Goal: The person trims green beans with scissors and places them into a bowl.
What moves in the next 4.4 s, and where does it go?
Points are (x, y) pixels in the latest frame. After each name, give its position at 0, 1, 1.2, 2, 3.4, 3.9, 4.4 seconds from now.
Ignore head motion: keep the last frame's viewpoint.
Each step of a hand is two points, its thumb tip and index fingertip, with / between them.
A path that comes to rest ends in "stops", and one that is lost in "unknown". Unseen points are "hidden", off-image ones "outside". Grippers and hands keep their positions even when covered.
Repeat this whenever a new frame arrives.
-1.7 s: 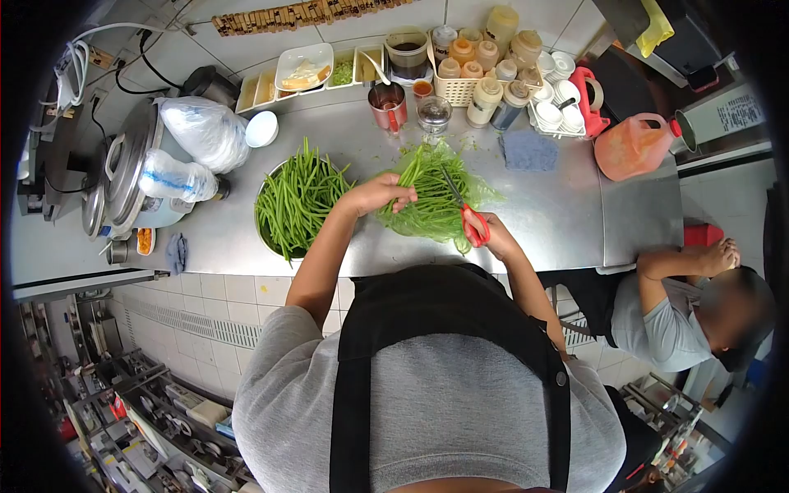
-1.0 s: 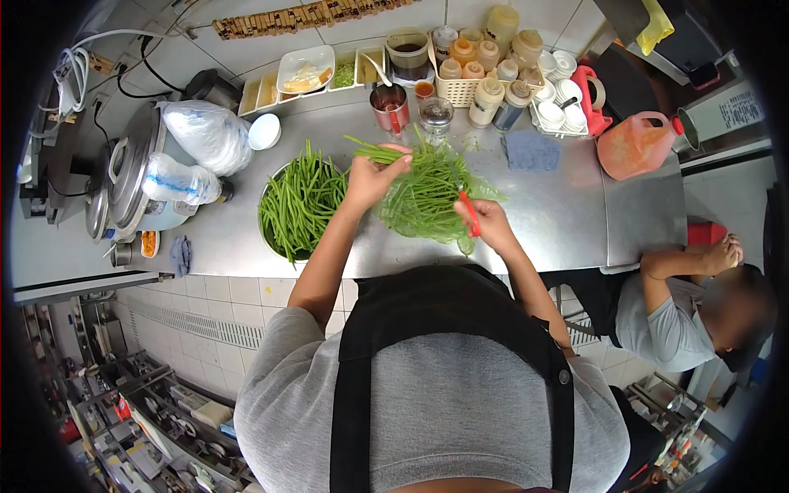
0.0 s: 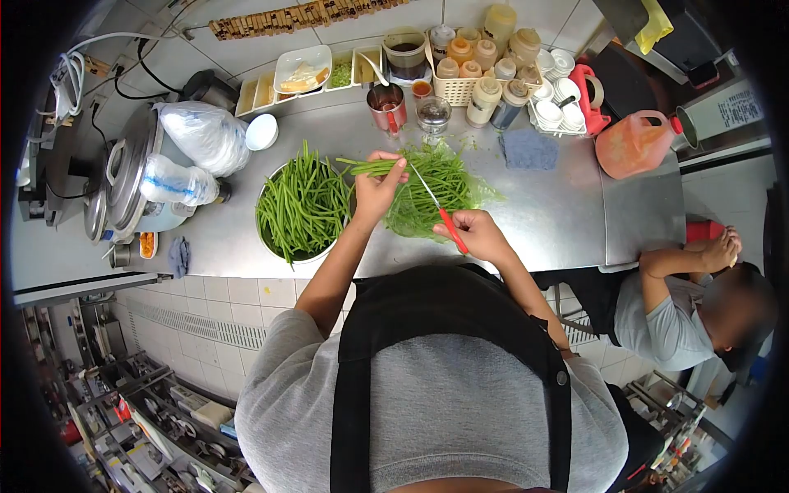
red-handled scissors: (440, 210) (448, 206) (447, 204) (457, 205) (451, 210) (459, 212) (472, 224)
bunch of green beans: (375, 166) (385, 171) (388, 174) (379, 166) (296, 195) hidden hidden
left hand: (402, 161)/(399, 160) (405, 167)/(403, 161) (405, 175)/(406, 167) (398, 169)/(397, 162) (290, 203)/(289, 191) (319, 171)/(317, 160) (427, 200)/(426, 171)
right hand: (435, 229)/(460, 241) (449, 212)/(456, 236) (449, 210)/(457, 235) (459, 208)/(465, 235) (445, 222)/(468, 233) (451, 222)/(473, 235) (465, 231)/(483, 247)

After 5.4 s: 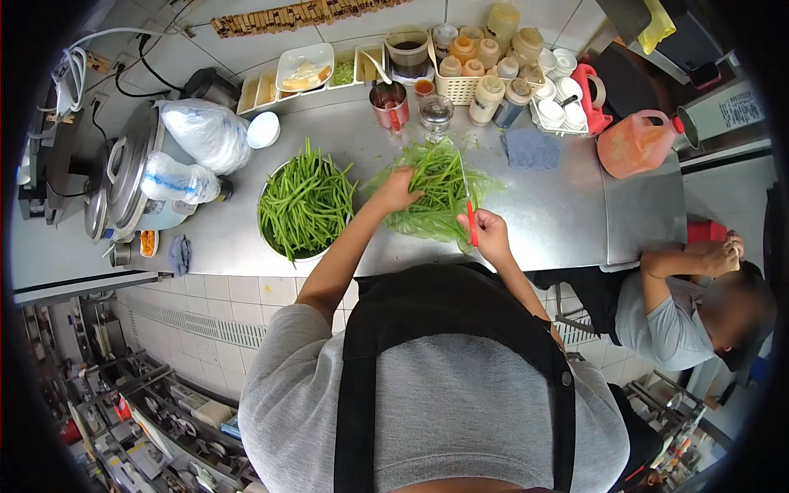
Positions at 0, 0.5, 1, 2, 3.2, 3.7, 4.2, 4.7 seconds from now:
red-handled scissors: (469, 205) (465, 206) (461, 196) (481, 180) (474, 180) (495, 189) (461, 201) (467, 203)
bunch of green beans: (423, 176) (420, 152) (420, 145) (407, 138) (391, 97) (425, 202) (436, 194) (424, 182)
left hand: (424, 188)/(421, 171) (423, 160)/(419, 160) (423, 156)/(417, 148) (415, 149)/(408, 143) (409, 87)/(418, 95) (429, 192)/(436, 205) (445, 178)/(452, 184) (438, 179)/(439, 185)
right hand: (459, 217)/(474, 233) (455, 216)/(470, 234) (454, 209)/(469, 224) (485, 182)/(475, 211) (463, 196)/(468, 211) (491, 202)/(494, 221) (451, 213)/(468, 232) (462, 210)/(466, 232)

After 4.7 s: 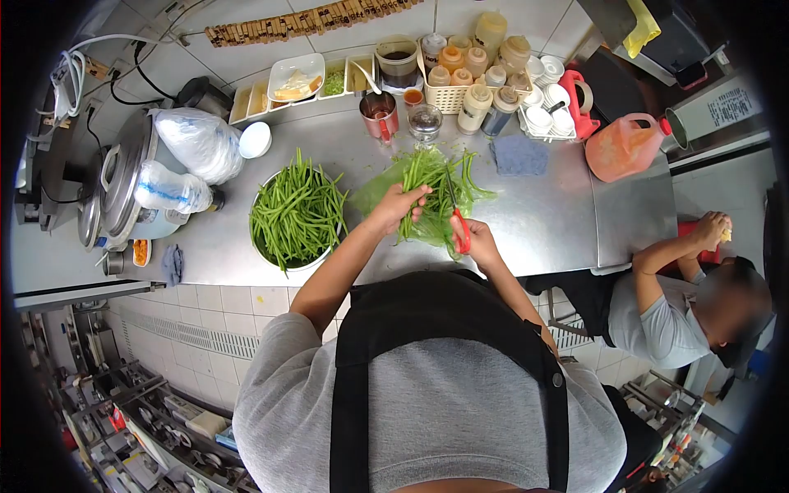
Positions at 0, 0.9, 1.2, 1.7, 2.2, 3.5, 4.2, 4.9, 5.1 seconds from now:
bunch of green beans: (413, 191) (402, 193) (402, 195) (401, 197) (400, 198) (410, 173) (402, 168) (395, 180) (393, 179)
left hand: (427, 187)/(428, 193) (415, 200)/(413, 203) (416, 206)/(414, 209) (410, 206)/(405, 209) (401, 214)/(397, 215) (415, 187)/(406, 183) (414, 176)/(405, 164) (406, 182)/(409, 193) (408, 184)/(410, 192)
right hand: (451, 217)/(456, 239) (464, 214)/(476, 231) (461, 216)/(470, 233) (463, 219)/(473, 238) (461, 230)/(473, 242) (458, 213)/(470, 232) (443, 209)/(461, 228) (453, 233)/(465, 241) (455, 232)/(464, 240)

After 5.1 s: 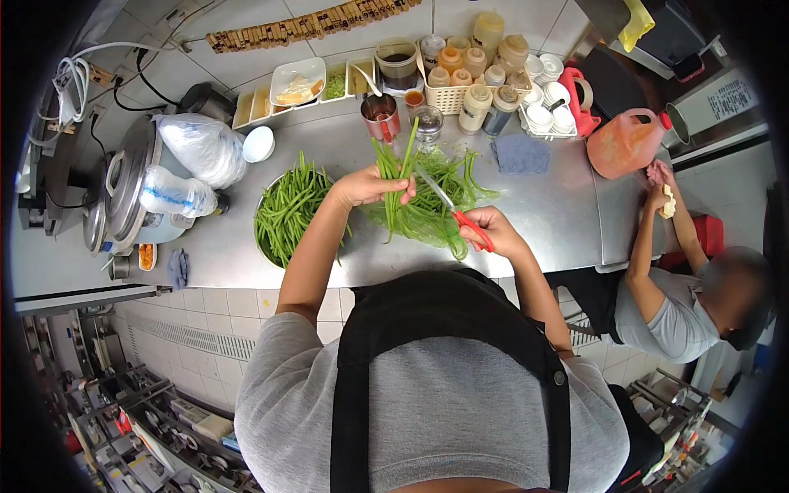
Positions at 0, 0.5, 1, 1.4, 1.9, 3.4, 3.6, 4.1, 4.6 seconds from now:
red-handled scissors: (455, 212) (455, 213) (453, 216) (462, 199) (453, 214) (441, 209) (446, 206) (437, 218) (448, 209)
bunch of green beans: (394, 180) (400, 180) (412, 174) (404, 167) (382, 153) (396, 169) (395, 165) (394, 164) (389, 158)
left hand: (409, 184)/(411, 192) (423, 185)/(422, 189) (420, 190)/(409, 187) (413, 174)/(402, 172) (392, 142)/(394, 144) (406, 157)/(407, 160) (403, 153)/(402, 160) (403, 153)/(398, 162) (392, 143)/(390, 150)
right hand: (456, 230)/(466, 239) (451, 234)/(480, 244) (445, 230)/(470, 246) (453, 211)/(471, 234) (463, 209)/(456, 245) (440, 213)/(444, 239) (440, 215)/(449, 238) (432, 233)/(454, 242) (438, 221)/(458, 241)

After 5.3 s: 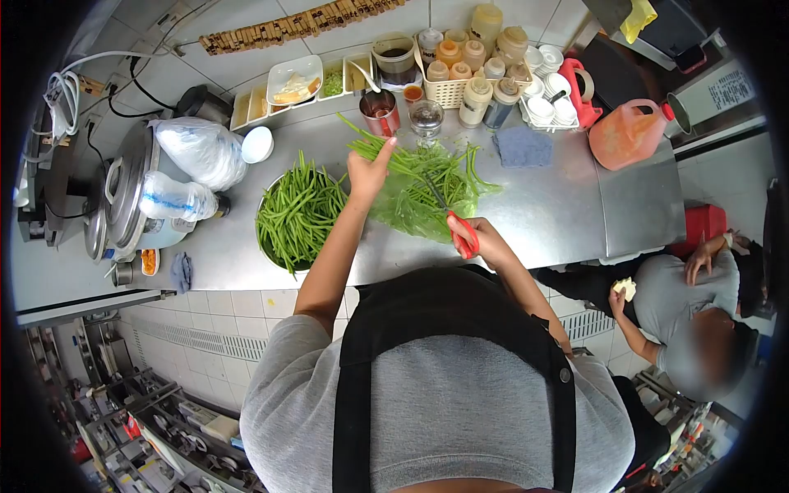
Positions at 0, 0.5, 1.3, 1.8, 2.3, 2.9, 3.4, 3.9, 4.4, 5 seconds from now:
left hand: (394, 141)/(390, 147) (398, 142)/(393, 144) (412, 160)/(407, 154) (399, 149)/(394, 148) (388, 138)/(386, 142) (366, 130)/(367, 133) (392, 140)/(388, 140) (402, 148)/(399, 147) stops
right hand: (450, 215)/(459, 245) (441, 216)/(450, 243) (447, 210)/(455, 239) (460, 198)/(463, 236) (456, 203)/(459, 234) (442, 216)/(450, 243) (461, 204)/(462, 236) (441, 211)/(449, 239) (437, 214)/(446, 241) (459, 193)/(460, 234)

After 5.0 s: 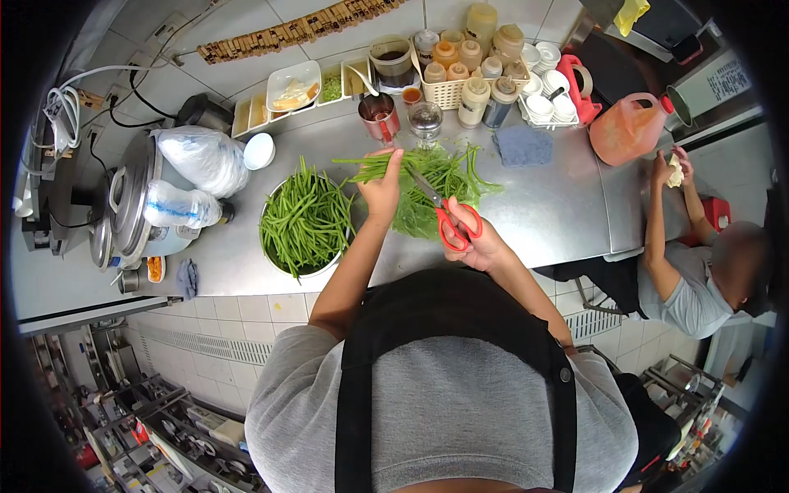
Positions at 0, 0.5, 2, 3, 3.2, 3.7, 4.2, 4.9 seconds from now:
red-handled scissors: (443, 206) (442, 204) (434, 213) (447, 214) (454, 207) (441, 210) (442, 212) (498, 202)
bunch of green beans: (380, 166) (383, 172) (385, 161) (391, 166) (324, 185) (315, 214) hidden hidden
left hand: (399, 154)/(394, 152) (407, 159)/(400, 157) (394, 150)/(389, 153) (393, 149)/(391, 153) (330, 165)/(323, 168) (325, 218)/(312, 216) (335, 211)/(329, 195) (439, 173)/(437, 172)
right hand: (458, 194)/(460, 235) (456, 190)/(460, 231) (439, 212)/(446, 239) (442, 217)/(454, 241) (450, 211)/(461, 233) (437, 212)/(450, 234) (437, 217)/(450, 237) (490, 206)/(494, 230)

